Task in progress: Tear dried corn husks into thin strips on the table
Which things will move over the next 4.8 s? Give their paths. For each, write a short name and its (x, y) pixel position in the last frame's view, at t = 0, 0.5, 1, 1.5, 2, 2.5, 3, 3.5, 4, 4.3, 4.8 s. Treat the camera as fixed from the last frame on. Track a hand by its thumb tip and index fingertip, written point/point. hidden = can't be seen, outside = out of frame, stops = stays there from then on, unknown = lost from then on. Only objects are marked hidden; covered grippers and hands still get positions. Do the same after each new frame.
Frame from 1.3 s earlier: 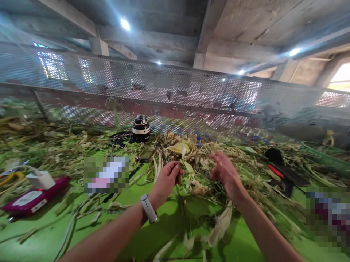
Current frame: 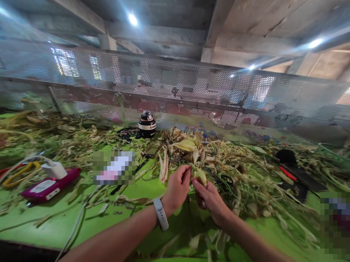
pale green corn husk piece: (198, 175) (199, 175) (196, 178) (200, 179) (203, 185) (205, 187) (208, 195) (203, 188) (200, 194) (201, 199) (201, 207)
left hand: (191, 171)/(195, 171) (190, 172)/(195, 171) (192, 174)/(196, 169) (197, 187)/(204, 183) (204, 189)/(200, 190) (204, 186)/(202, 187) (209, 197)/(207, 196) (204, 193)/(199, 195) (207, 213)/(205, 213) (207, 202)/(203, 207) (201, 204)/(201, 202)
right hand: (193, 180)/(195, 187) (194, 183)/(194, 191) (197, 180)/(198, 191) (205, 176)/(203, 182) (205, 176)/(205, 184) (210, 171)/(210, 179) (205, 172)/(207, 181) (207, 174)/(208, 174) (197, 188)/(197, 183) (196, 188)/(196, 185) (208, 206)/(196, 188)

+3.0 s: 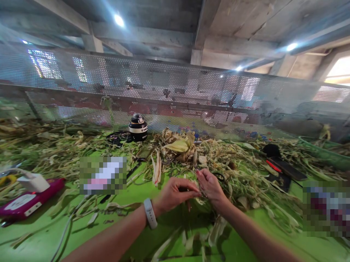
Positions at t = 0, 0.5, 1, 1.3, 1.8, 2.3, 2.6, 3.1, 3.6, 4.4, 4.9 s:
pale green corn husk piece: (200, 193) (196, 187) (192, 193) (194, 198) (194, 205) (192, 207) (194, 198) (194, 192) (196, 189) (195, 185) (194, 185)
left hand: (201, 195)/(200, 194) (196, 191)/(192, 194) (199, 210)/(198, 211) (199, 200)/(196, 206) (194, 203)/(194, 201) (190, 206)/(190, 201) (188, 197)/(194, 197) (191, 190)/(198, 189) (192, 190)/(198, 187) (195, 181)/(191, 183) (194, 181)/(189, 186)
right hand: (197, 171)/(199, 179) (198, 173)/(200, 173) (190, 187)/(190, 182) (189, 187)/(189, 185) (201, 203)/(189, 187) (196, 208)/(191, 198) (199, 202)/(195, 196) (196, 191)/(190, 187) (200, 185)/(199, 186) (203, 180)/(204, 180) (200, 181)/(202, 181)

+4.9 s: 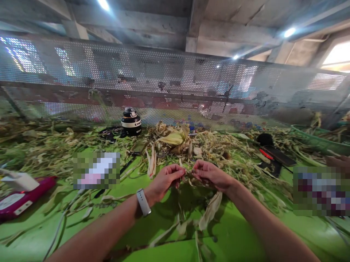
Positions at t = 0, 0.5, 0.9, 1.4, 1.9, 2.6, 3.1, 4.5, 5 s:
left hand: (188, 172)/(184, 177) (186, 169)/(185, 169) (188, 170)/(186, 172) (191, 182)/(187, 184) (189, 173)/(185, 177) (188, 174)/(184, 178) (189, 177)/(182, 184) (189, 180)/(186, 179) (184, 174)/(188, 172)
right hand: (194, 172)/(196, 172) (192, 170)/(194, 169) (193, 169)/(194, 171) (191, 169)/(193, 172) (190, 170)/(192, 171) (188, 174)/(189, 176) (189, 170)/(192, 173) (189, 188)/(187, 192) (191, 176)/(190, 171)

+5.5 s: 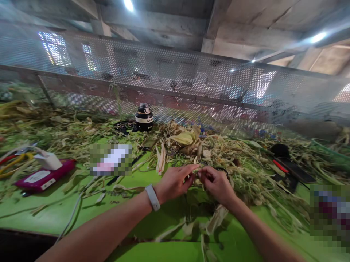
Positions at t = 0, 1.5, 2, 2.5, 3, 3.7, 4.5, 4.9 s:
pale green corn husk piece: (197, 172) (192, 164) (193, 167) (197, 171) (194, 168) (199, 180) (185, 162) (186, 163)
left hand: (193, 178)/(201, 168) (187, 156)/(185, 161) (190, 160)/(187, 164) (195, 167)/(190, 173) (189, 160)/(187, 162) (201, 189)/(201, 173) (182, 153)/(181, 157) (182, 160)/(179, 155)
right hand: (200, 175)/(198, 178) (209, 165)/(213, 170) (221, 156)/(219, 162) (211, 160)/(217, 168) (217, 160)/(220, 170) (215, 164)/(220, 174) (216, 158)/(217, 167) (221, 155)/(223, 156)

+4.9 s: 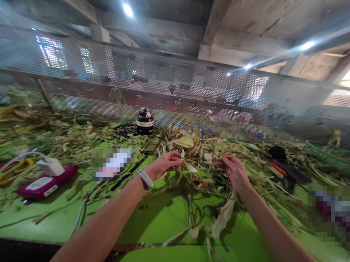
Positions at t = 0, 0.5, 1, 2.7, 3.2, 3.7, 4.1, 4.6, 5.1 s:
black-handled scissors: (219, 179) (219, 179) (220, 176) (215, 173) (225, 170) (207, 172) (204, 173) (204, 173) (208, 169)
right hand: (222, 158)/(224, 158) (219, 171)/(220, 171) (216, 171)/(217, 174) (220, 179)/(220, 178) (228, 176)/(226, 173) (210, 180)/(210, 175) (207, 181)/(209, 177) (207, 180)/(208, 175) (207, 177)/(210, 178)

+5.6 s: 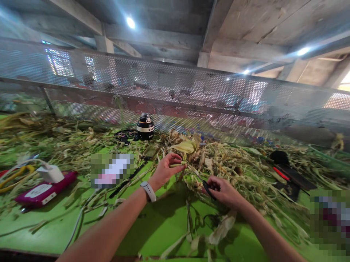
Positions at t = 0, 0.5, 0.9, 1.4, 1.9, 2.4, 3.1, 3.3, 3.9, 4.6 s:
black-handled scissors: (203, 183) (202, 179) (202, 179) (202, 178) (213, 175) (211, 182) (209, 182) stops
left hand: (186, 168)/(180, 160) (185, 167)/(180, 160) (186, 170)/(182, 163) (188, 170)/(183, 163) (184, 167)/(182, 160) (188, 171)/(187, 164) (191, 176)/(191, 168) stops
right hand: (202, 191)/(208, 191) (201, 189)/(207, 188) (201, 188)/(207, 185) (204, 186)/(208, 186) (216, 180)/(217, 176) (208, 185)/(210, 190) (205, 186)/(211, 191) stops

